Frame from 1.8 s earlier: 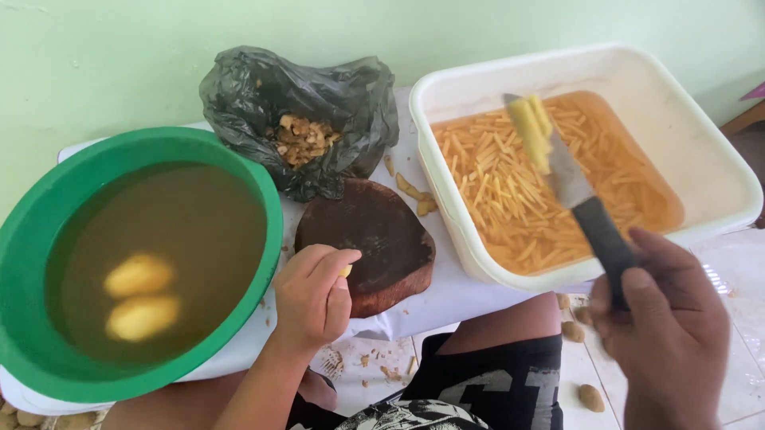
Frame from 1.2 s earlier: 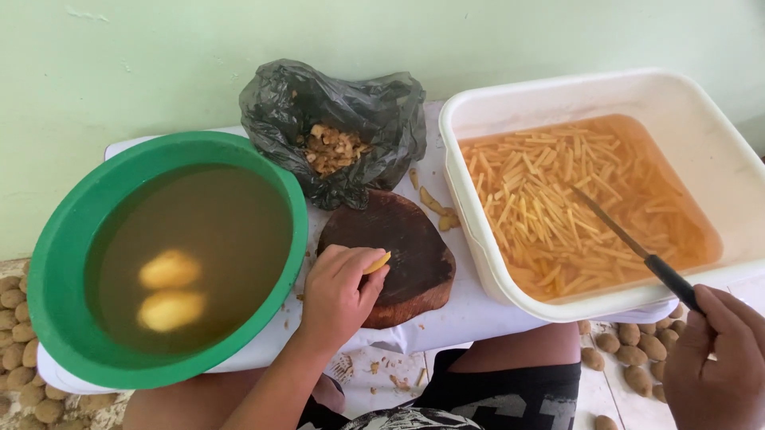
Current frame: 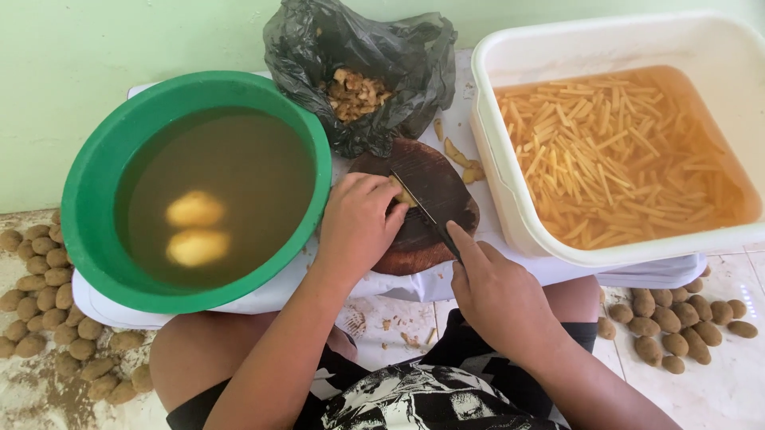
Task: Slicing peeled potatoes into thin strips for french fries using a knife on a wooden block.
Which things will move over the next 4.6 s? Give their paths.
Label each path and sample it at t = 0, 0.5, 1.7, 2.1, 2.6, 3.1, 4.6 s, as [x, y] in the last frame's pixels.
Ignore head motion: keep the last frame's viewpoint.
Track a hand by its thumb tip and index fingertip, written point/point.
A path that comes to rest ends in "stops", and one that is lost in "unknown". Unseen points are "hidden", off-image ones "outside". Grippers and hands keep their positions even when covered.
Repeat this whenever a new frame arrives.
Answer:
black-handled kitchen knife: [430, 217] [428, 215] [437, 212] [436, 220] [451, 240] [449, 237] [434, 221]
right hand: [462, 268]/[453, 225] [463, 264]/[452, 226] [473, 264]/[466, 228] [473, 271]/[466, 243] [492, 304]/[488, 263] [485, 291]/[481, 256] [473, 272]/[458, 234]

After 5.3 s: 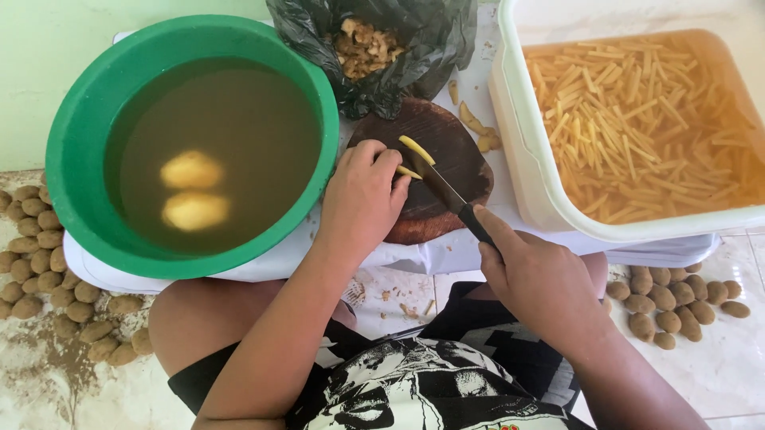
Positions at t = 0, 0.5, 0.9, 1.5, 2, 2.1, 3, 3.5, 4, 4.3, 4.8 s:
black-handled kitchen knife: [453, 199] [451, 199] [450, 204] [451, 203] [475, 189] [475, 188] [434, 199] [436, 198] [425, 203] [435, 203] [466, 182]
peeled potato piece: [408, 172] [408, 179] [405, 179] [401, 167] [424, 163] [425, 162] [407, 191] [400, 181] [398, 182] [397, 181] [411, 164]
left hand: [405, 179]/[398, 163] [395, 181]/[398, 174] [393, 174]/[398, 162] [384, 176]/[391, 174] [416, 174]/[416, 179] [416, 173]/[417, 182] [395, 186]/[410, 183] [398, 190]/[401, 185] [398, 193]/[399, 184] [400, 197]/[396, 187] [402, 161]/[414, 147]
right hand: [486, 252]/[481, 211] [484, 251]/[479, 212] [486, 255]/[483, 217] [487, 253]/[484, 219] [509, 248]/[511, 211] [510, 247]/[514, 210] [467, 245]/[465, 218] [471, 251]/[466, 217] [469, 253]/[454, 227] [470, 262]/[470, 223] [501, 243]/[498, 209]

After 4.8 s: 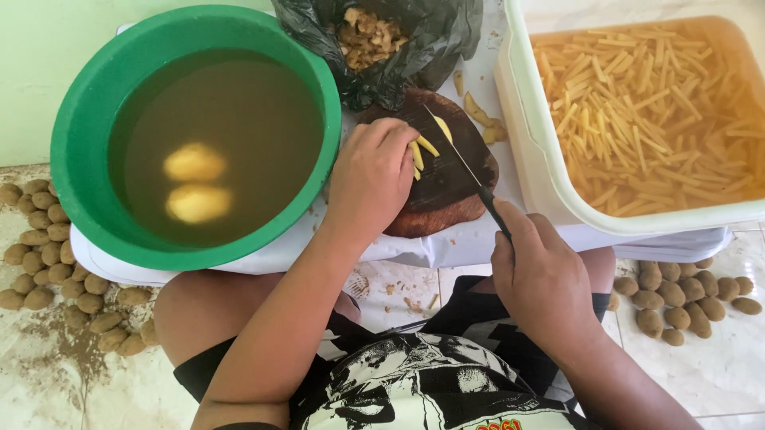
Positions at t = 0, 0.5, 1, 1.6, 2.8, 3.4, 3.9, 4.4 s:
black-handled kitchen knife: [471, 174] [484, 186] [451, 186] [429, 190] [438, 186] [446, 192] [427, 181] [432, 176]
peeled potato piece: [415, 156] [423, 149] [408, 162] [397, 159] stops
thin potato strips: [428, 145] [432, 122] [426, 143] stops
left hand: [406, 153]/[417, 139] [409, 120]/[416, 118] [389, 159]/[398, 155] [395, 183]/[398, 170] [396, 184]/[400, 164] [395, 186]/[400, 162] stops
right hand: [505, 237]/[503, 202] [516, 246]/[511, 213] [488, 242]/[479, 208] [469, 243]/[461, 213] [474, 239]/[467, 208] [483, 248]/[477, 215] [481, 231]/[466, 201] [488, 228]/[469, 192]

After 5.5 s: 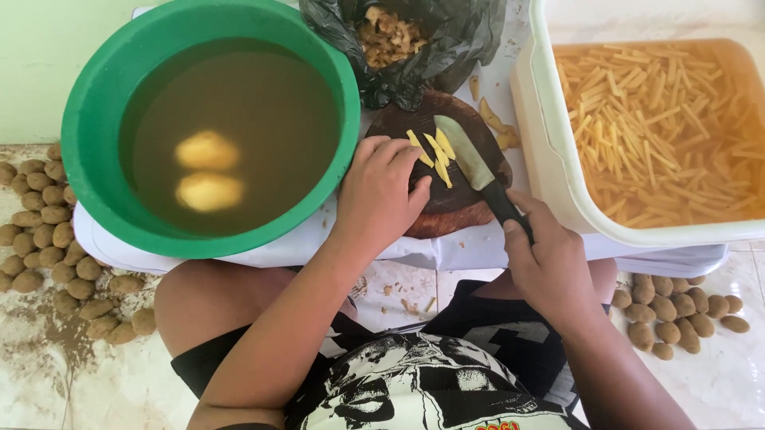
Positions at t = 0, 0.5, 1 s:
black-handled kitchen knife: [480, 177] [464, 191] [458, 191]
right hand: [517, 219]/[512, 190] [502, 236]/[490, 208] [497, 231]/[483, 210]

